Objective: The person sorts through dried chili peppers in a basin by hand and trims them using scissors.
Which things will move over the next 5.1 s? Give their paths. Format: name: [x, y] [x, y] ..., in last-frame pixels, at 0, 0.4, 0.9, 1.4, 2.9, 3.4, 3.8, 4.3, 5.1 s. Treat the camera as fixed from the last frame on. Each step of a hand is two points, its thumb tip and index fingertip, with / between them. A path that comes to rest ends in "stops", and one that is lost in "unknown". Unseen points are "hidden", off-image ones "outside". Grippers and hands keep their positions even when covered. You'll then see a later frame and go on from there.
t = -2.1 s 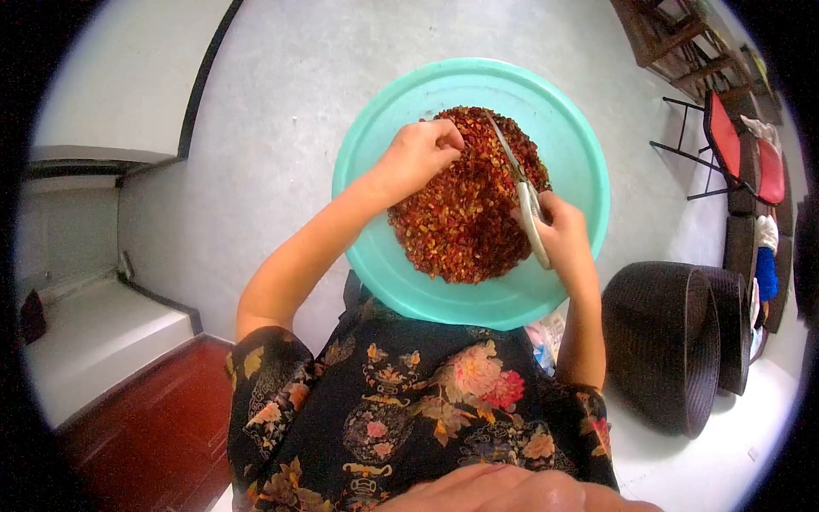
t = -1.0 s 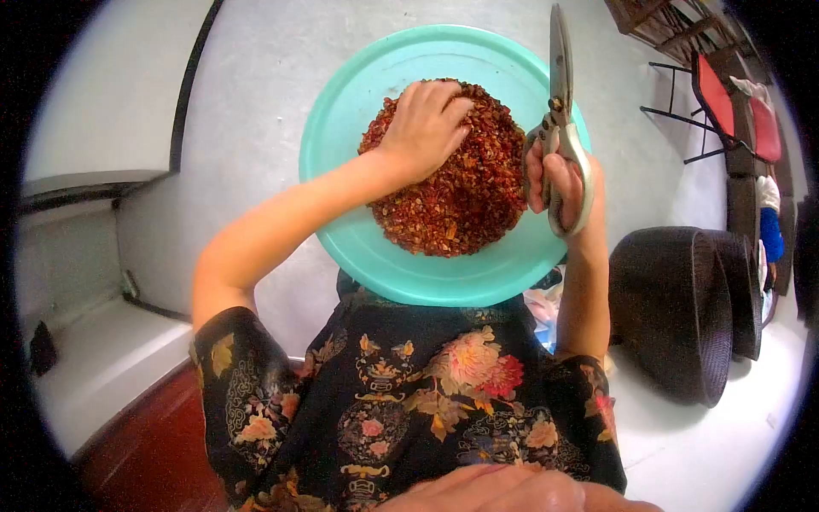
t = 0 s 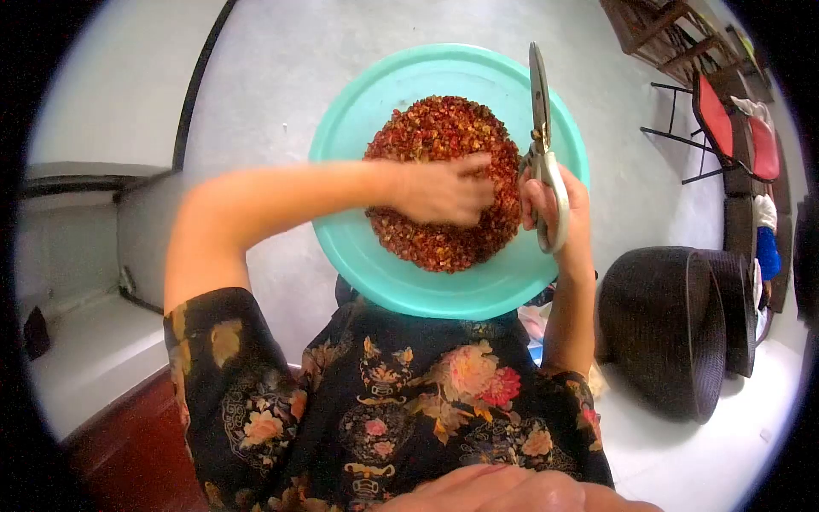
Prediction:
metal scissors with pale handles: [541, 148] [550, 148] [538, 149] [534, 151] [499, 179] [501, 179] [499, 184] stops
left hand: [458, 214]/[476, 215] [451, 107]/[450, 99] [442, 157]/[449, 151] [455, 152]/[455, 147] [459, 139]/[460, 140] [451, 142]/[455, 142] stops
right hand: [523, 180]/[523, 176] [526, 180]/[526, 168] [518, 183]/[523, 179] [516, 184]/[523, 185] [493, 208]/[515, 210] [494, 209]/[516, 208] [490, 216]/[510, 208] [490, 207]/[514, 212] [486, 218]/[516, 211]

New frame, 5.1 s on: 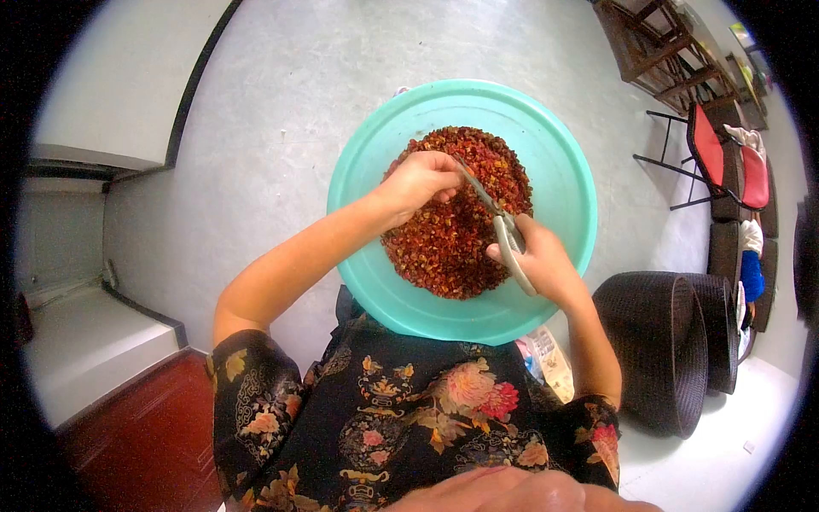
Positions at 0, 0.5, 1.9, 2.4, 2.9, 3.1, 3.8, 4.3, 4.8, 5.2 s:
metal scissors with pale handles: [499, 218] [496, 217] [500, 208] [496, 213] [499, 218] [499, 217] [529, 187] [592, 190] [590, 195] [583, 188]
pile of dried chili pieces: [457, 215] [457, 215] [457, 215] [457, 215] [457, 215] [457, 215] [459, 211] [460, 215] [451, 197] [453, 203]
left hand: [460, 179]/[464, 178] [458, 183]/[461, 182] [459, 169]/[464, 169] [459, 175]/[461, 177] [472, 188]/[473, 189] [471, 188]/[470, 192] [448, 170]/[451, 162] [466, 180]/[471, 170] [461, 290]/[468, 281] [473, 202]/[479, 195]
right hand: [488, 248]/[514, 241] [490, 243]/[515, 246] [490, 242]/[516, 235] [491, 242]/[512, 238] [494, 238]/[515, 241] [497, 232]/[516, 242] [516, 212]/[531, 211] [569, 214]/[555, 204] [563, 220]/[551, 208] [551, 214]/[546, 205]

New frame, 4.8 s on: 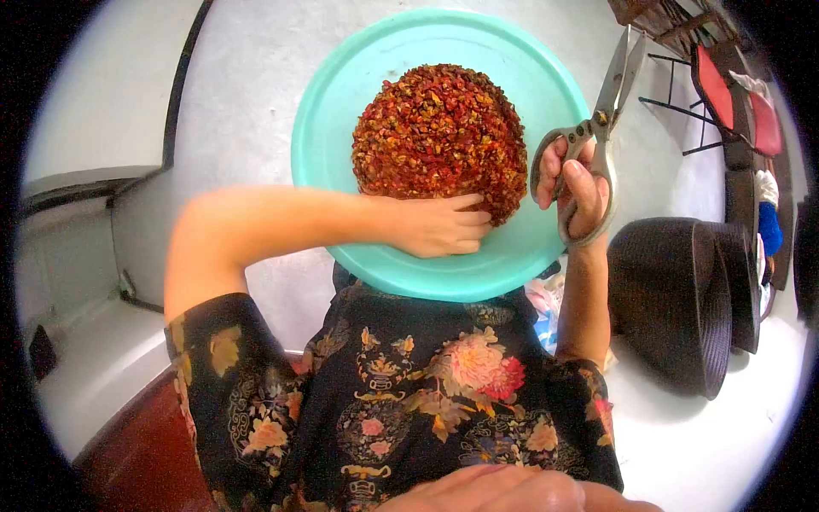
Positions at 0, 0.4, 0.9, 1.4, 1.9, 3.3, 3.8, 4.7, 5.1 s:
metal scissors with pale handles: [598, 128] [588, 121] [584, 122] [549, 129] [516, 138] [501, 152] [504, 151] [496, 157] [495, 159]
left hand: [462, 250]/[470, 240] [463, 150]/[470, 142] [464, 220]/[474, 214] [419, 86]/[429, 77] [410, 104]/[418, 88] [448, 113]/[454, 110] [450, 101]/[454, 101] [447, 116]/[449, 111] [448, 116]/[448, 115]
right hand: [568, 160]/[553, 148] [553, 154]/[546, 145] [552, 154]/[545, 147] [518, 168]/[530, 165] [509, 170]/[522, 169] [512, 183]/[527, 170] [511, 183]/[531, 171] [504, 187]/[521, 180] [503, 189]/[521, 188]

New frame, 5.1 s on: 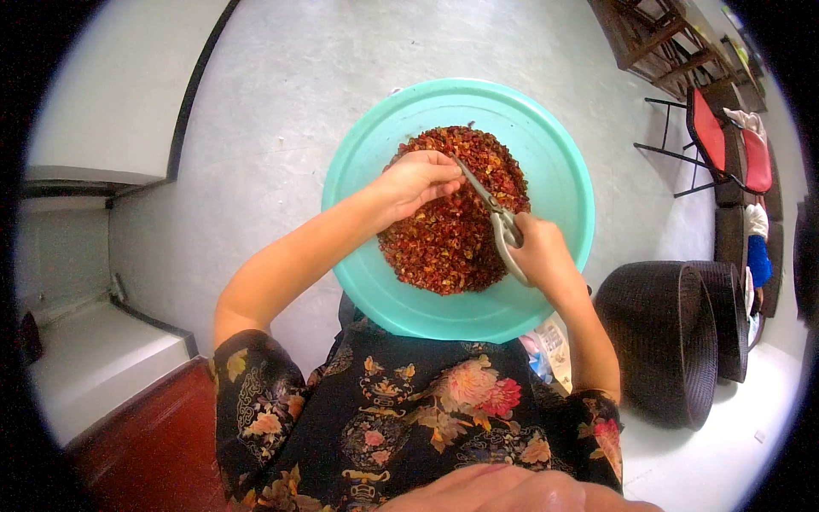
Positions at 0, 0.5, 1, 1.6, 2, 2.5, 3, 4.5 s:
metal scissors with pale handles: [496, 209] [508, 195] [503, 199] stops
left hand: [458, 169]/[458, 168] [412, 155]/[428, 143] [434, 153]/[433, 145] [466, 176]/[472, 175] [462, 172]/[463, 177] [459, 170]/[464, 171] [452, 171]/[456, 173] [453, 161]/[455, 157]

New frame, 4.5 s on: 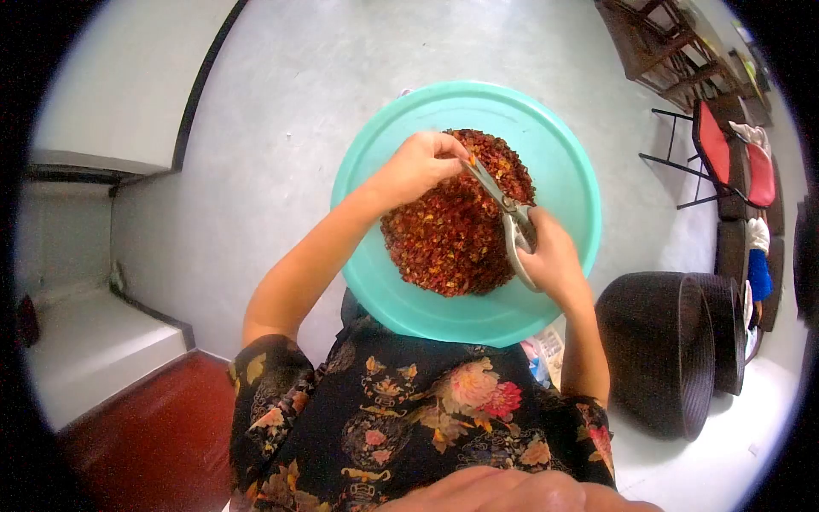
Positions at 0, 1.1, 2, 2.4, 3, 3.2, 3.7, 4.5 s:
left hand: [464, 164]/[465, 160] [471, 178]/[471, 179] [466, 167]/[468, 171] [431, 170]/[430, 158] [445, 166]/[449, 153] [450, 155]/[453, 134] [455, 153]/[448, 111] [444, 144]/[448, 138]
right hand: [518, 237]/[530, 229] [511, 238]/[524, 232] [510, 237]/[523, 234] [516, 231]/[530, 232] [513, 240]/[520, 230] [509, 244]/[519, 240] [511, 254]/[514, 236] [516, 247]/[526, 241]

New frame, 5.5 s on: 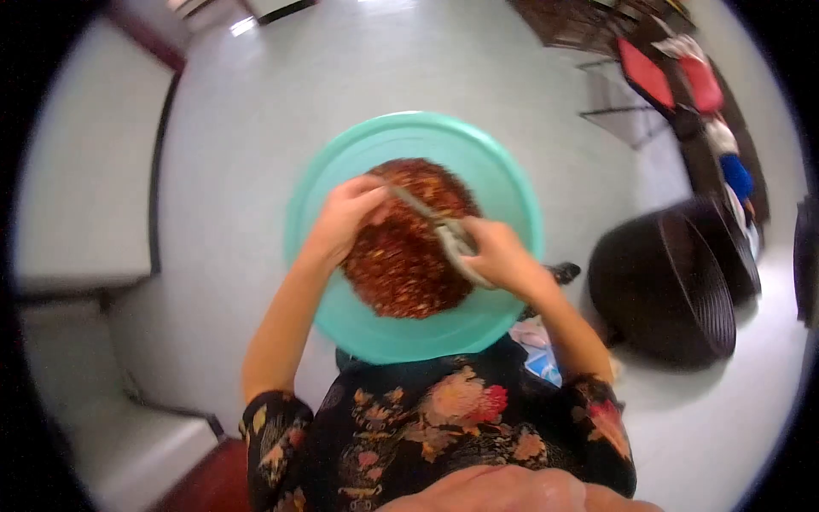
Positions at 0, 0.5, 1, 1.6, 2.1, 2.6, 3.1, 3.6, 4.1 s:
left hand: [386, 190]/[391, 192] [394, 201]/[399, 204] [351, 210]/[346, 200] [355, 216]/[352, 204] [370, 206]/[366, 199] [374, 198]/[377, 200] [392, 206]/[400, 209] [391, 204]/[397, 218] [395, 209]/[401, 221]
right hand: [450, 246]/[461, 237] [449, 249]/[463, 238] [455, 246]/[468, 240] [455, 246]/[467, 238] [451, 246]/[465, 237] [451, 245]/[466, 236] [452, 250]/[464, 236] [450, 246]/[466, 238] [438, 260]/[465, 242]

